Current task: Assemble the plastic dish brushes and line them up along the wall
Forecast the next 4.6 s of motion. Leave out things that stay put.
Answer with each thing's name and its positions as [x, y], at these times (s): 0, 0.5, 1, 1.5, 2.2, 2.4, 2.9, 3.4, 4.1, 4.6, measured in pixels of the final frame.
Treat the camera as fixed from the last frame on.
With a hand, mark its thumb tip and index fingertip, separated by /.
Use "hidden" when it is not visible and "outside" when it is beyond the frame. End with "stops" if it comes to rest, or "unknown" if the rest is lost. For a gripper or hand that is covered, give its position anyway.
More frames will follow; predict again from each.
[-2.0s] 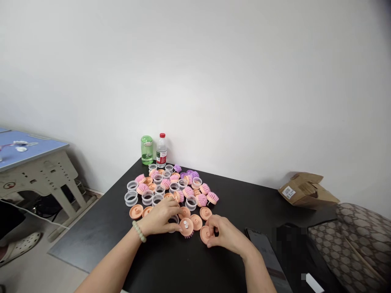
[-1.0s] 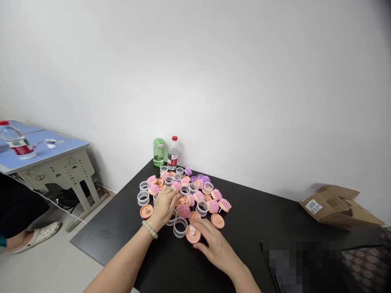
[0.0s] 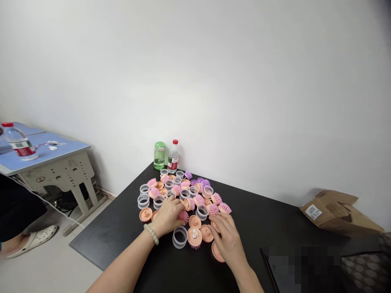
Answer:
pink bristle brush head: [194, 238] [194, 238] [194, 238] [194, 238] [211, 222] [215, 221] [218, 221] [210, 227] [205, 229] [208, 228]
clear plastic cylinder: [180, 238] [180, 238] [180, 238] [180, 238] [180, 238] [180, 237] [190, 224] [192, 221] [191, 223] [201, 219]
left hand: [183, 219]/[183, 215] [186, 210]/[183, 209] [184, 208]/[186, 209] [186, 208]/[185, 209] [185, 202]/[185, 206] [190, 238]/[191, 224] [190, 242]/[197, 222] [199, 241]/[201, 218] [205, 249]/[201, 223] [200, 235]/[199, 216]
right hand: [212, 224]/[208, 219] [225, 218]/[221, 212] [228, 218]/[226, 212] [209, 227]/[208, 225] [214, 221]/[207, 217] [218, 219]/[214, 212] [220, 222]/[217, 208] [206, 232]/[206, 218] [200, 235]/[202, 217] [201, 235]/[207, 215]

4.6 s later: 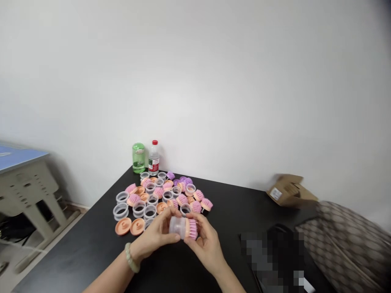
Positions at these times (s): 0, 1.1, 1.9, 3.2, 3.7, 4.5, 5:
pink bristle brush head: [191, 229] [190, 231] [187, 237] [194, 226] stops
left hand: [182, 239]/[182, 218] [185, 236]/[183, 222] [179, 215]/[182, 239] [181, 226]/[184, 218] [182, 232]/[181, 224] [187, 247]/[185, 215] [184, 241]/[183, 223]
right hand: [185, 238]/[189, 216] [183, 239]/[186, 221] [188, 239]/[181, 233] [191, 226]/[192, 217] [189, 232]/[190, 219] [189, 227]/[189, 217] [187, 233]/[190, 217]

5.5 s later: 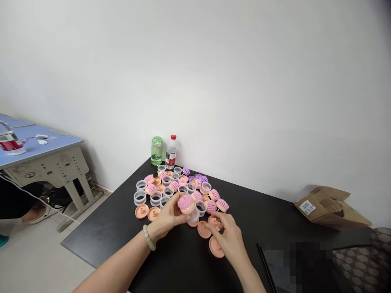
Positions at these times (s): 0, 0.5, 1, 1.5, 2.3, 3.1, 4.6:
pink bristle brush head: [186, 203] [186, 211] [187, 214] stops
clear plastic cylinder: [192, 215] [196, 216] [198, 218] [198, 219] [197, 221] [197, 218] [199, 222]
peach round lid: [204, 230] [206, 227] [205, 222] [203, 222] [203, 224] [203, 219] [205, 223]
left hand: [194, 217]/[190, 197] [197, 226]/[191, 204] [198, 229]/[192, 208] [199, 230]/[191, 210] [198, 223]/[192, 212] [199, 231]/[194, 210] [201, 237]/[194, 210]
right hand: [208, 223]/[210, 215] [208, 233]/[202, 219] [204, 228]/[207, 209] [203, 228]/[205, 212] [204, 228]/[201, 214] [200, 230]/[206, 206] [200, 227]/[202, 213]

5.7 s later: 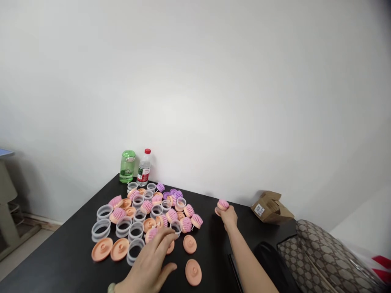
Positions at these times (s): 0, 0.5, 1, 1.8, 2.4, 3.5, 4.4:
pink bristle brush head: [223, 204] [232, 203] [241, 201] stops
clear plastic cylinder: [221, 210] hidden hidden [241, 207] stops
peach round lid: [219, 212] hidden hidden [240, 209] stops
pink bristle brush head: [197, 221] [197, 221] [197, 221] [205, 228] [207, 232] [192, 248] [193, 252]
clear plastic cylinder: [175, 228] [175, 228] [175, 228] [175, 228] [179, 232] [179, 251] [182, 253]

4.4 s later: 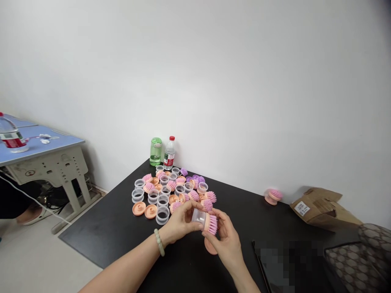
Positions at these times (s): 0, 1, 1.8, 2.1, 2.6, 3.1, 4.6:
pink bristle brush head: [211, 224] [208, 227] [208, 228] [204, 231] [211, 225] [209, 224] [194, 217]
clear plastic cylinder: [199, 219] [197, 221] [197, 223] [195, 226] [200, 221] [198, 223] [205, 222]
peach round lid: [211, 245] [211, 245] [211, 245] [211, 245] [211, 245] [211, 245] [214, 225]
left hand: [207, 228]/[204, 210] [205, 216]/[200, 217] [202, 210]/[196, 221] [197, 207]/[195, 233] [208, 225]/[203, 218] [206, 234]/[201, 221] [205, 231]/[201, 214]
right hand: [205, 229]/[211, 211] [205, 230]/[207, 215] [204, 232]/[206, 217] [208, 234]/[198, 229] [205, 224]/[208, 217] [202, 227]/[209, 216] [216, 217]/[208, 210]

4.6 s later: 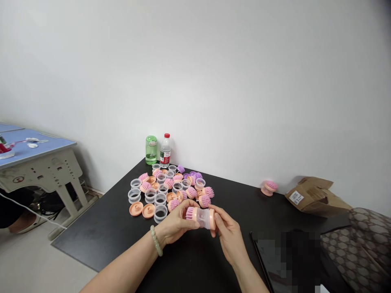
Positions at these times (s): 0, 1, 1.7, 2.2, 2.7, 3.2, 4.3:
pink bristle brush head: [192, 214] [188, 212] [184, 213] [189, 216] [190, 216] [204, 219] [255, 184]
peach round lid: [212, 220] [209, 217] [207, 218] [211, 222] [210, 219] [210, 220] [250, 191]
left hand: [203, 228]/[199, 210] [204, 229]/[196, 209] [202, 214]/[192, 213] [206, 231]/[198, 214] [205, 232]/[198, 211] [208, 233]/[204, 210] [196, 226]/[205, 204]
right hand: [214, 212]/[206, 206] [209, 217]/[204, 205] [206, 225]/[205, 206] [210, 219]/[206, 212] [209, 216]/[204, 211] [206, 225]/[200, 208] [252, 188]/[258, 189]

